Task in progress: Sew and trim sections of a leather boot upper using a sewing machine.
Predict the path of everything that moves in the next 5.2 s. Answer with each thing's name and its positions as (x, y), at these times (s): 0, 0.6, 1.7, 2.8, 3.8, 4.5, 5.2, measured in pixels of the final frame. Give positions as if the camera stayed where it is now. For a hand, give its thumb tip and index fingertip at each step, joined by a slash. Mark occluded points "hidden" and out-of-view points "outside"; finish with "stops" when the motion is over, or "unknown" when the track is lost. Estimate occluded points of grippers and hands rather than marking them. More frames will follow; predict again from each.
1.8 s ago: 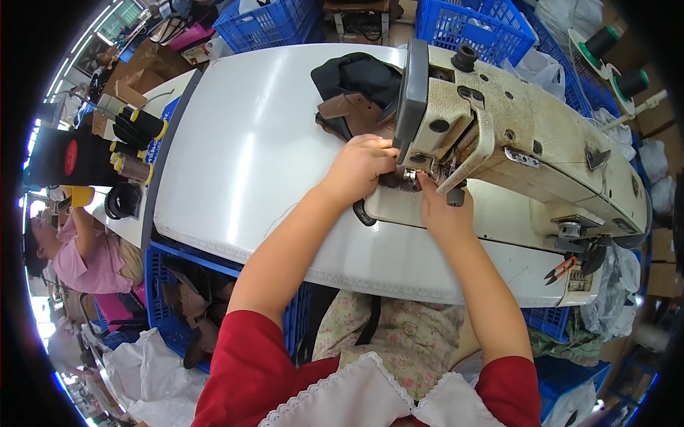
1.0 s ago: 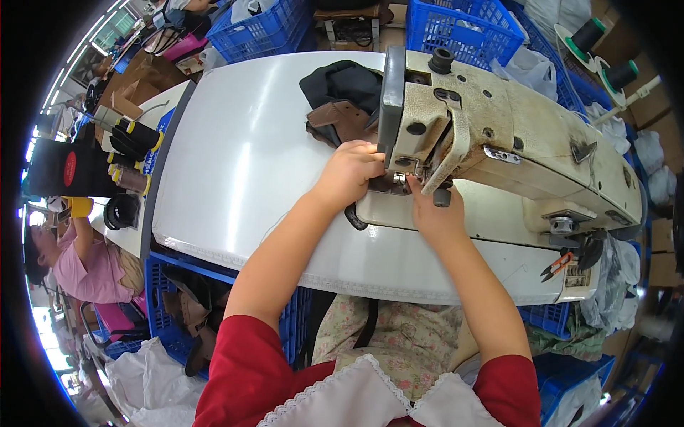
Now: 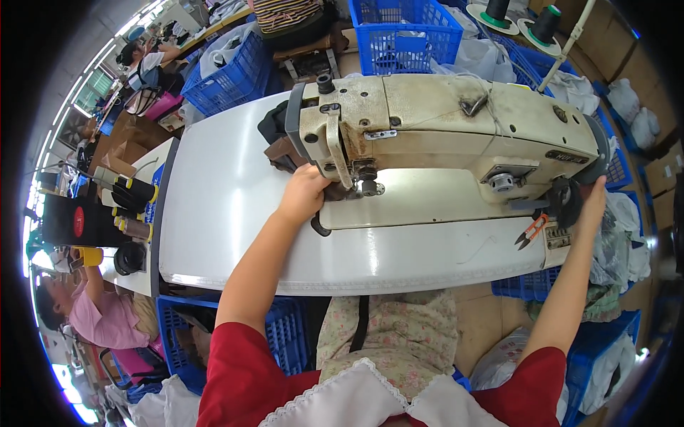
brown leather boot upper: (291, 152) (277, 160) (291, 176) (286, 175) (252, 195) (205, 222) (218, 240)
orange thread snips: (532, 231) (532, 231) (375, 244) (355, 212) (318, 211) (332, 250) (333, 248)
grey sewing machine handwheel: (598, 152) (587, 175) stops
left hand: (317, 188)/(338, 176) (307, 189)/(323, 180) (331, 209)/(338, 188) (341, 208)/(342, 191) (280, 234)/(287, 211) (173, 256)/(164, 232) (175, 280)/(165, 250)
right hand: (603, 177)/(592, 169) (609, 183)/(603, 183) (344, 252)/(348, 219) (326, 202)/(341, 166) (333, 218)/(324, 202) (330, 259)/(321, 225) (332, 261)/(321, 223)

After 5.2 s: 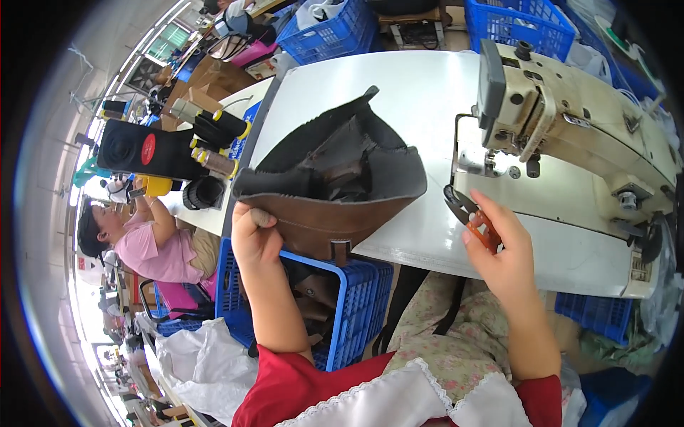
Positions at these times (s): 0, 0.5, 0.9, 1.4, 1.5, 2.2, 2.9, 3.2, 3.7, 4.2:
brown leather boot upper: (333, 187) (337, 203) (339, 209) (396, 255) (403, 265) (421, 296) (417, 295) (424, 301) (429, 241) (435, 227)
orange thread snips: (478, 222) (449, 201) (432, 200) (497, 214) (463, 216) (481, 235) (478, 235) (458, 238) (570, 219) (599, 223)
left hand: (267, 224)/(261, 187) (267, 244)/(253, 208) (265, 244)/(257, 210) (325, 240)/(342, 209) (346, 250)/(368, 225) (384, 266)/(425, 249) (382, 263)/(423, 247) (398, 295)/(415, 222) (445, 176)/(434, 179) (464, 177)/(445, 168)
right hand: (470, 236)/(473, 193) (465, 220)/(454, 185) (460, 223)/(442, 193) (462, 213)/(477, 190) (443, 226)/(455, 198) (463, 272)/(454, 239) (459, 271)/(450, 242) (434, 268)/(421, 242) (569, 226)/(576, 213) (481, 236)/(484, 213)

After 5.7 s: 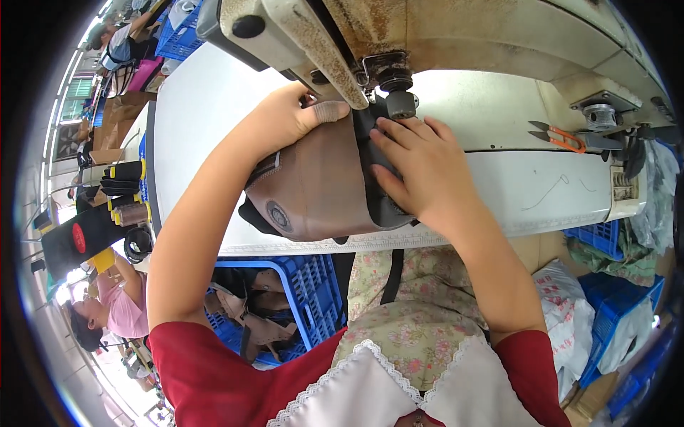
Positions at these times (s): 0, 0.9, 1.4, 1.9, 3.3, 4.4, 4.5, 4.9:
brown leather boot upper: (326, 179) (322, 176) (324, 173) (324, 174) (328, 153) (321, 148) (321, 147) (311, 141)
left hand: (349, 110)/(336, 94) (351, 104)/(329, 98) (352, 106)/(325, 101) (353, 106)/(327, 98) (317, 203)/(309, 125) (301, 191)/(303, 111) (298, 190)/(302, 110) (289, 175)/(297, 98)
right hand: (380, 168)/(380, 135) (378, 164)/(380, 132) (382, 163)/(383, 130) (381, 162)/(382, 129) (392, 157)/(385, 125) (387, 153)/(379, 116) (386, 153)/(380, 116) (381, 155)/(378, 116)

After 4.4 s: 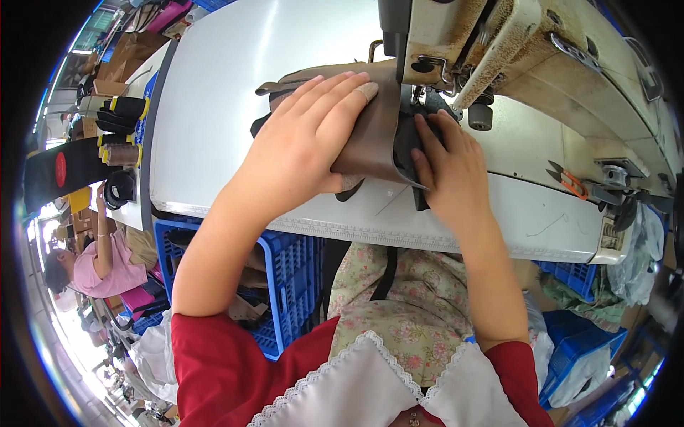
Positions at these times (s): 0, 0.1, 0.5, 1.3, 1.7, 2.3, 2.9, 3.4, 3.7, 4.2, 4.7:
brown leather boot upper: (363, 130) (364, 129) (355, 120) (355, 112) (356, 114) (356, 110) (353, 109) (365, 109) (349, 104) (359, 101) (355, 101)
orange thread snips: (569, 181) (569, 181) (569, 181) (569, 181) (569, 181) (569, 181) (569, 181) (569, 181) (569, 181) (569, 181) (554, 175)
grey sewing machine handwheel: hidden hidden hidden hidden hidden (674, 203) (674, 203) (674, 203) (668, 182) (670, 192) hidden
left hand: (330, 167)/(370, 87) (327, 165)/(369, 86) (322, 148)/(367, 72) (314, 126)/(369, 61) (311, 127)/(362, 60) (313, 128)/(363, 60) (314, 132)/(360, 59) (402, 213)/(431, 184) (401, 174)/(418, 136) (402, 168)/(416, 133) (391, 158)/(413, 125)
right hand: (421, 153)/(424, 117) (420, 154)/(424, 117) (412, 154)/(421, 116) (399, 153)/(415, 113) (398, 155)/(412, 117) (397, 155)/(416, 116) (394, 153)/(413, 115) (661, 241)/(664, 230) (671, 201)/(662, 182) unknown

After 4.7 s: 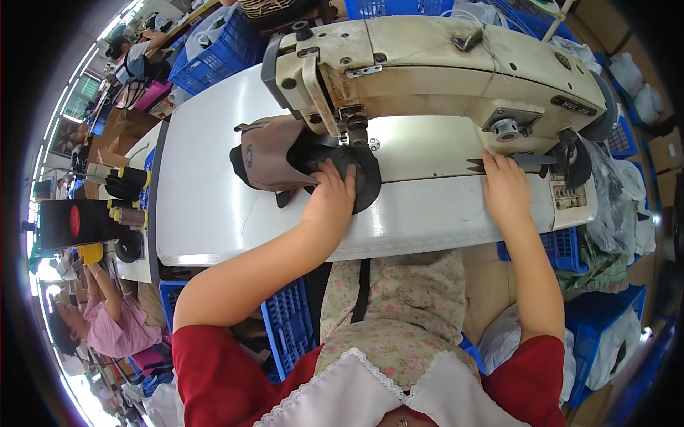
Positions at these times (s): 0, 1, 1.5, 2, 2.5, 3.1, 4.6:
brown leather boot upper: (302, 158) (297, 155) (300, 153) (297, 153) (297, 154) (255, 175) (255, 179)
orange thread snips: (483, 165) (323, 168) (304, 155) (311, 157) (355, 150) (388, 189) (312, 172)
left hand: (338, 195)/(349, 166) (358, 202)/(366, 188) (363, 194)/(370, 178) (356, 189)/(367, 173) (359, 192)/(370, 175) (289, 212)/(294, 187) (288, 217)/(292, 194)
right hand: (489, 176)/(486, 156) (299, 174)/(304, 134) (284, 152)/(341, 93) (292, 152)/(343, 94) (323, 142)/(330, 109) (368, 192)/(364, 168) (313, 176)/(315, 169)

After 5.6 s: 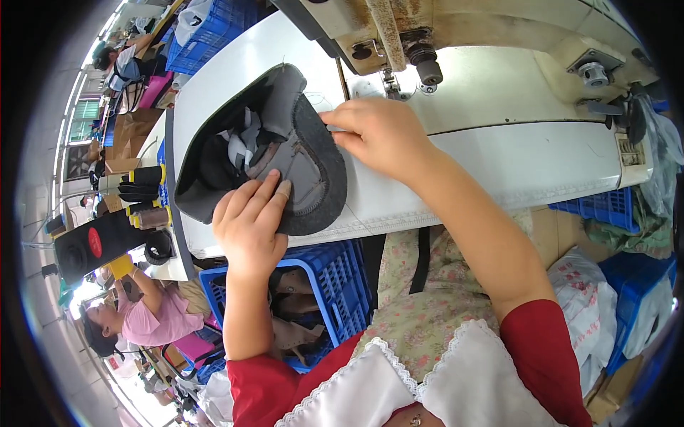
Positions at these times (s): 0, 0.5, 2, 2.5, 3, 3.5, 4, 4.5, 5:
brown leather boot upper: (260, 149) (258, 151) (258, 174) (245, 178) (232, 182) (212, 225) (226, 236) (211, 275) (208, 298)
orange thread snips: (333, 127) (330, 123) (349, 143) (348, 143) (379, 137) (378, 150) (326, 122) (353, 249) (370, 253)
left hand: (272, 220)/(281, 186) (268, 225)/(275, 190) (281, 246)/(280, 213) unknown
right hand: (337, 135)/(325, 118) (340, 136)/(331, 120) (342, 156)/(336, 129) (353, 155)/(350, 132) (372, 151)/(372, 128) (360, 168)/(358, 148) (331, 132)/(329, 124) (367, 255)/(349, 246) (368, 263)/(353, 251)

